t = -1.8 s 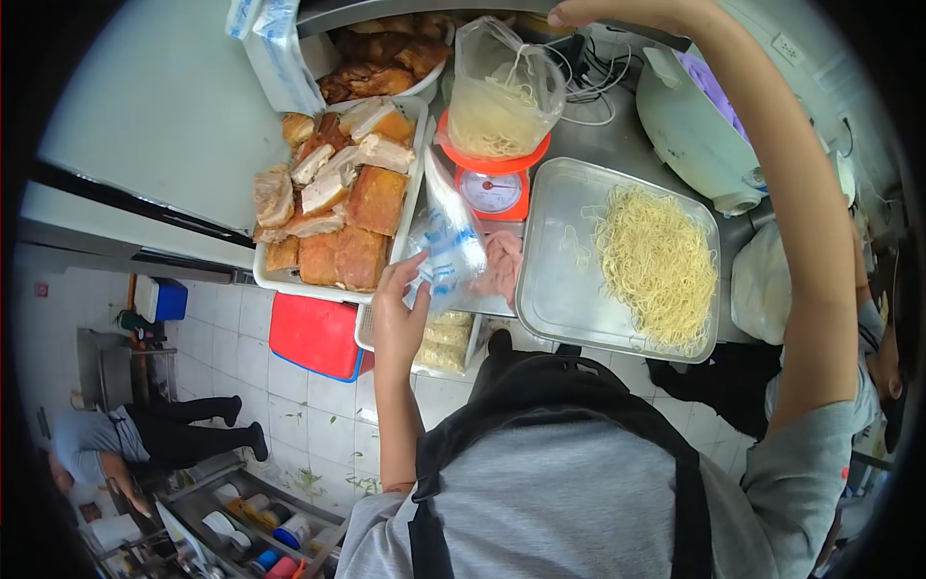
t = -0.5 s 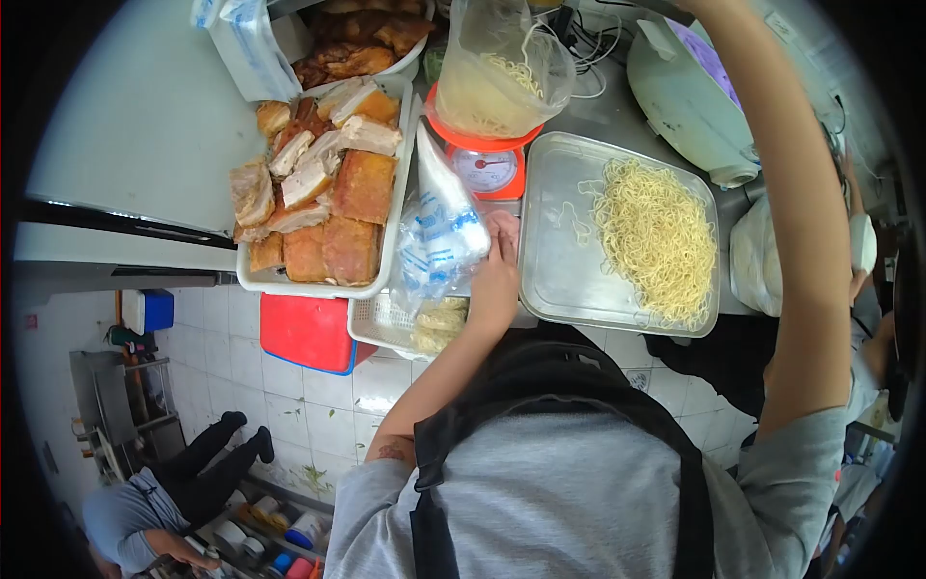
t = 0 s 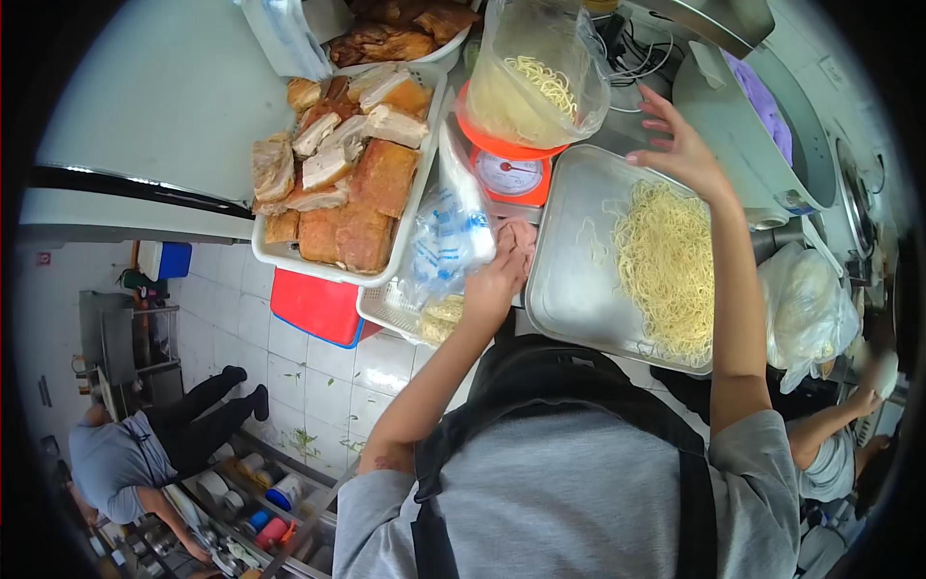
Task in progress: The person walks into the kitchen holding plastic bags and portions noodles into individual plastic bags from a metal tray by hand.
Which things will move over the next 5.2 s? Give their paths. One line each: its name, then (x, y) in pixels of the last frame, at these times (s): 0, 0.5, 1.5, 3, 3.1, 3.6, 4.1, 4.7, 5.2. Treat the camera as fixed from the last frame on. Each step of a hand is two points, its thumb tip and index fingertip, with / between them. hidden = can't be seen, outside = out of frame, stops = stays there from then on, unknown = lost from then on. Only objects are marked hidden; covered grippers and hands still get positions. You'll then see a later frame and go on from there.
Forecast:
clear plastic bag of noodles: (532, 80) (559, 60) (625, 104) stops
clear plastic bag: hidden hidden hidden (543, 429) (552, 423) (624, 408) (608, 341) (678, 238) (568, 228)
left hand: (520, 276)/(521, 267) (467, 290)/(451, 270) (427, 287)/(421, 283) (458, 421)/(472, 397) (471, 423)/(470, 390) (552, 406)/(549, 390) (564, 325)/(573, 327) (612, 292)/(637, 278) (512, 250)/(525, 192)
right hand: (630, 156)/(643, 88) (609, 47)/(607, 61) (516, 290)/(510, 282) (607, 413)/(601, 390) (628, 415)/(622, 396) (689, 407)/(716, 393) (665, 356)/(663, 343) (674, 315)/(687, 292) (691, 274)/(712, 234)

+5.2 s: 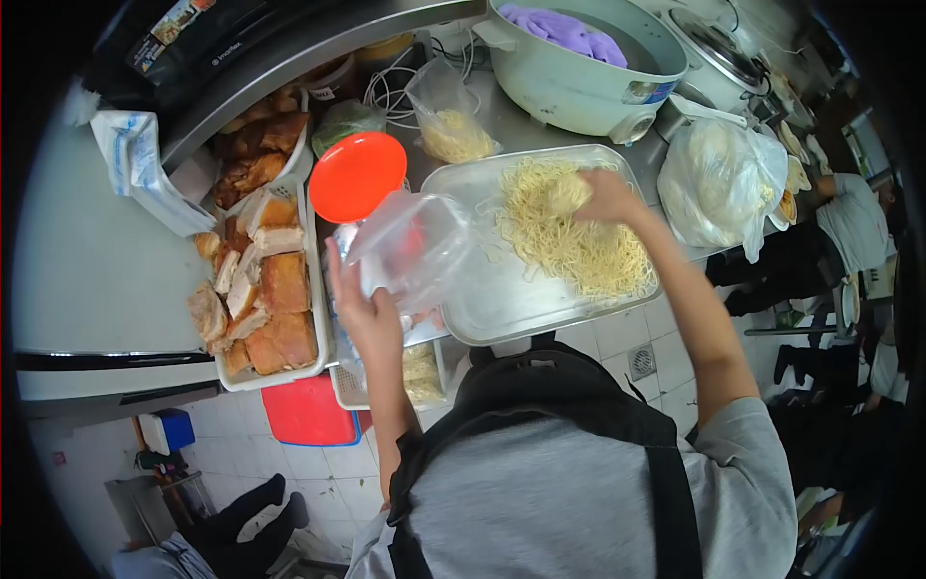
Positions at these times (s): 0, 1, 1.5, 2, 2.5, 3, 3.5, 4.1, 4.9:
clear plastic bag: (412, 249) (438, 211) (450, 217) (483, 201) (499, 200) (480, 171) (484, 188) (454, 232) (495, 247)
handful of yellow noodles: (564, 195) (687, 87) (684, 88) (575, 240) (702, 67) (584, 170) (483, 188) (502, 244) (495, 250)
left hand: (378, 290)/(362, 242) (389, 259)/(382, 202) (404, 255)/(396, 208) (451, 226)/(442, 186) (468, 219)/(467, 182) (528, 204)/(512, 150) (515, 252)/(496, 194) (443, 246)/(405, 206) (482, 273)/(453, 215)
right hand: (577, 218)/(579, 172) (801, 182)/(804, 134) (742, 151)/(740, 97) (593, 244)/(577, 215) (732, 88)/(726, 55) (576, 184)/(570, 178) (490, 210)/(484, 196) (570, 259)/(572, 246) (529, 262)/(522, 236)

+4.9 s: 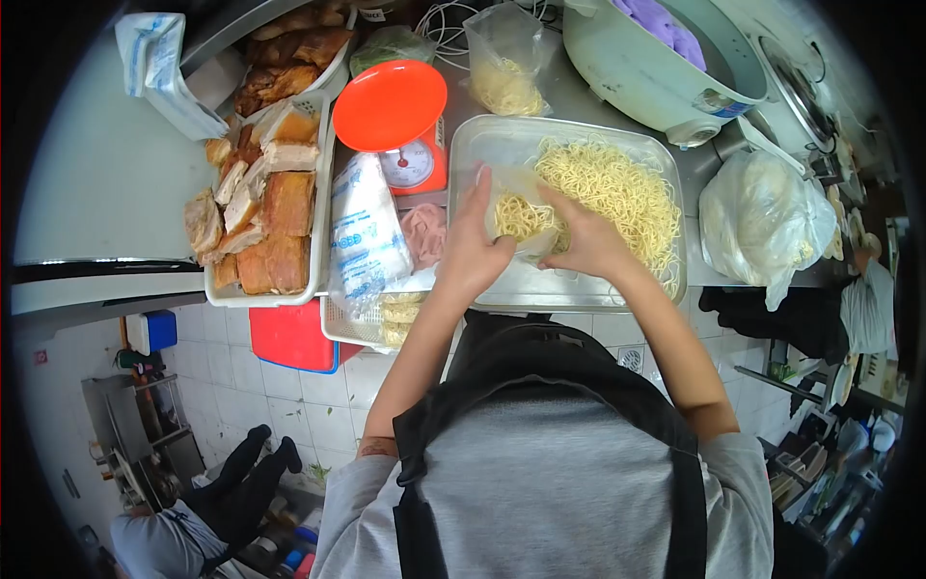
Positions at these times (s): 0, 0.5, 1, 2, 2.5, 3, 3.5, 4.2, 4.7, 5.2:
clear plastic bag: (521, 214) (536, 205) (528, 204) (541, 202) (505, 159) (360, 76) (361, 81) (361, 81) hidden hidden
handful of yellow noodles: (521, 217) (527, 199) (521, 201) (531, 197) (508, 193) (365, 103) (369, 107) (364, 108) hidden hidden
left hand: (500, 239)/(485, 169) (494, 230)/(478, 155) (503, 227)/(487, 154) (511, 220)/(495, 148) (429, 159)/(478, 91) (304, 57)/(327, 6) (318, 65)/(317, 27) (329, 36)/(317, 5) unknown
right hand: (553, 240)/(553, 210) (670, 48)/(671, 39) (554, 210)/(549, 162) (577, 197)/(573, 183) (572, 91)/(526, 66) (415, 21)/(388, 5) (508, 170)/(499, 141) (660, 105)/(652, 91) unknown

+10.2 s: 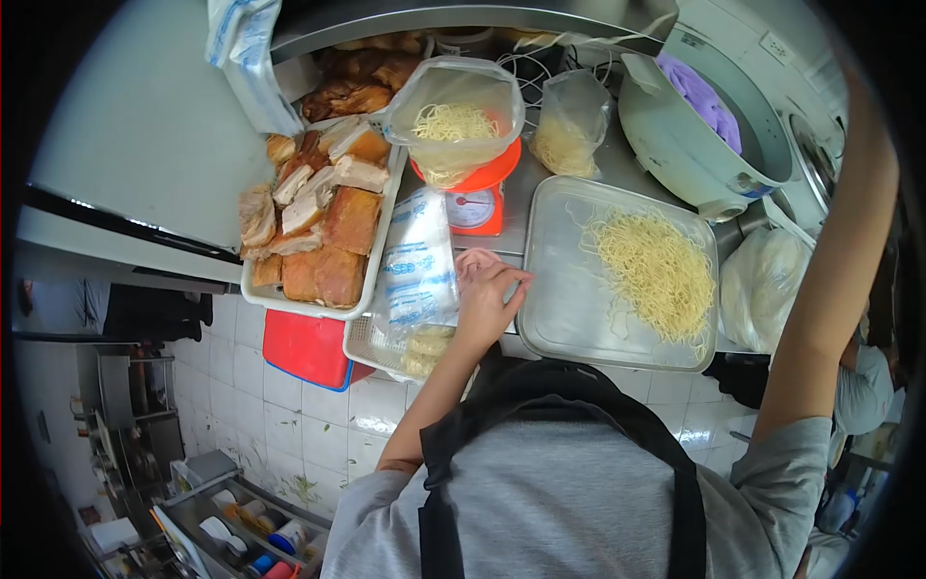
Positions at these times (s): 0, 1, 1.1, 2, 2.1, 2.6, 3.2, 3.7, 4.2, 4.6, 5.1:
clear plastic bag: (456, 123) (485, 99) (506, 88) (563, 133) (543, 135) stops
pack of plastic bags with blue print: (418, 263) (418, 263) (418, 263) (418, 263) (418, 263) (418, 263) (419, 255) (415, 235) (422, 250) stops
handful of yellow noodles: (451, 152) (487, 119) (511, 101) (567, 149) (536, 157) stops
left hand: (523, 290)/(527, 278) (459, 61)/(457, 74) (465, 43)/(481, 57) (552, 149)/(540, 133) (549, 192)/(532, 164) (488, 301)/(489, 289) (403, 321)/(402, 310) (425, 318)/(427, 294) (418, 310)/(415, 305) (412, 297)/(410, 289) (315, 330)/(325, 318)

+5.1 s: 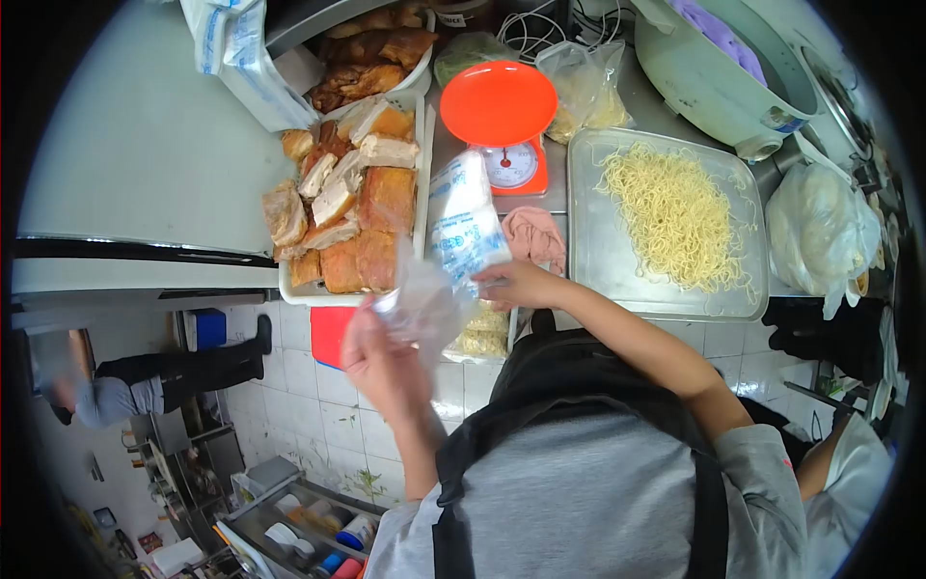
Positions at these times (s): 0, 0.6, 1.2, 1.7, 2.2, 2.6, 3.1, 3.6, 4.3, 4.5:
clear plastic bag: (422, 307) (530, 268) (633, 222) (682, 220) (713, 154) (672, 186) (589, 138) (594, 131) (601, 139) (617, 149)
handful of yellow noodles: hidden hidden hidden hidden hidden (703, 200) (776, 178) (863, 179) (851, 165) (836, 187)
left hand: (367, 319)/(377, 304) (588, 286)/(549, 297) (668, 261)/(642, 262) (646, 247)/(664, 237) (668, 224)/(686, 177) (626, 216)/(651, 187) (540, 195)/(530, 139) (561, 191)/(528, 128) (578, 203)/(549, 136) (593, 212)/(576, 138)
right hand: (482, 288)/(479, 278) (590, 265)/(587, 253) (678, 260)/(687, 259) (720, 251)/(705, 227) (748, 243)/(755, 213) (693, 213)/(709, 183) (776, 175)/(780, 143) unknown

